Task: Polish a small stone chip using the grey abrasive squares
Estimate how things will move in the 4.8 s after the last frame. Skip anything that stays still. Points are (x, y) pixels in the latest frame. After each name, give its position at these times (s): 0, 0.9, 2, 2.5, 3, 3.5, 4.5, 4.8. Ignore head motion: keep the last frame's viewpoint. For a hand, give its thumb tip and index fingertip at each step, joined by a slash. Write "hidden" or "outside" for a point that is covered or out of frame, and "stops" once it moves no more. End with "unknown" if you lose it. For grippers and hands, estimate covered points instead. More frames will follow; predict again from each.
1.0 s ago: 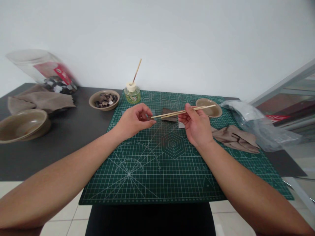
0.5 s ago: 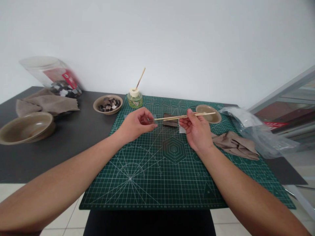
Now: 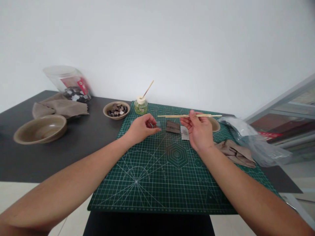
pair of thin wooden sticks: (190, 116) (164, 90) (147, 79) (146, 87) stops
small dark stone chip: (156, 127) (155, 127) (156, 129) (156, 129) (153, 122) (157, 124) (197, 118) (207, 117)
right hand: (190, 108)/(191, 113) (157, 86)/(161, 89) (139, 85)/(141, 84) (138, 94)/(141, 95) (146, 94)/(154, 92) (154, 127)/(158, 124) (203, 116)/(204, 115) (206, 120)/(206, 119)

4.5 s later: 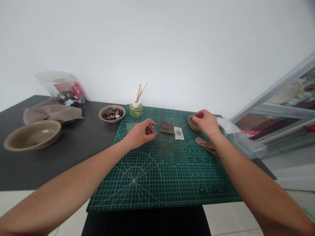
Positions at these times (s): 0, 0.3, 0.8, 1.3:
small dark stone chip: (188, 120) (197, 118) hidden hidden
right hand: (193, 118)/(194, 116) (196, 121)/(197, 120) (192, 125)/(192, 126) (193, 122)/(194, 122)

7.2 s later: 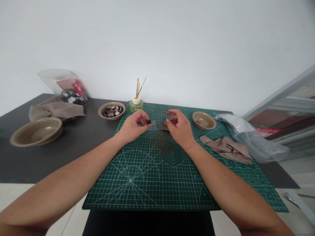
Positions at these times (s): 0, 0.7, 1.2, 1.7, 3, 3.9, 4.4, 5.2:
light grey abrasive square: (182, 132) (182, 132) (181, 133) (181, 136) (165, 122) (157, 123) (154, 125) (155, 125)
right hand: (168, 121)/(166, 113) (178, 126)/(177, 121) (181, 129)/(178, 126) (182, 130)/(181, 131) (163, 122)/(164, 125) (161, 126)/(152, 119) (159, 128)/(149, 119) (158, 129)/(149, 122)

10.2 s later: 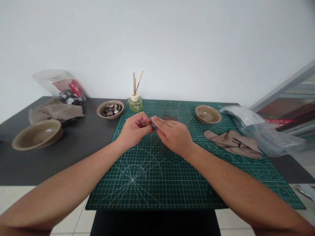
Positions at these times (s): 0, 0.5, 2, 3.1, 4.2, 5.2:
light grey abrasive square: (154, 123) (155, 122) (157, 122) (153, 124) (156, 122) (164, 119)
left hand: (154, 127)/(149, 126) (155, 127)/(147, 124) (155, 125)/(148, 123) (153, 127)/(150, 127) (155, 123)/(148, 122) (156, 125)/(150, 117)
right hand: (158, 128)/(149, 119) (159, 127)/(151, 117) (160, 125)/(153, 117) (158, 127)/(148, 118) (159, 126)/(152, 118) (159, 120)/(159, 123)

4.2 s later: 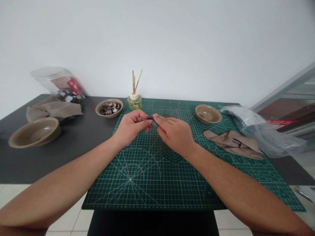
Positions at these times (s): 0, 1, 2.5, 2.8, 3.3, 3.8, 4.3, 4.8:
small dark stone chip: (150, 118) (150, 118) (152, 124) stops
light grey abrasive square: (155, 121) (163, 118) (161, 124) stops
left hand: (154, 122)/(146, 121) (155, 124)/(149, 116) (158, 131)/(151, 124) (157, 131)/(151, 125) (157, 131)/(150, 125) stops
right hand: (158, 125)/(150, 117) (158, 119)/(158, 122) (155, 125)/(157, 125) stops

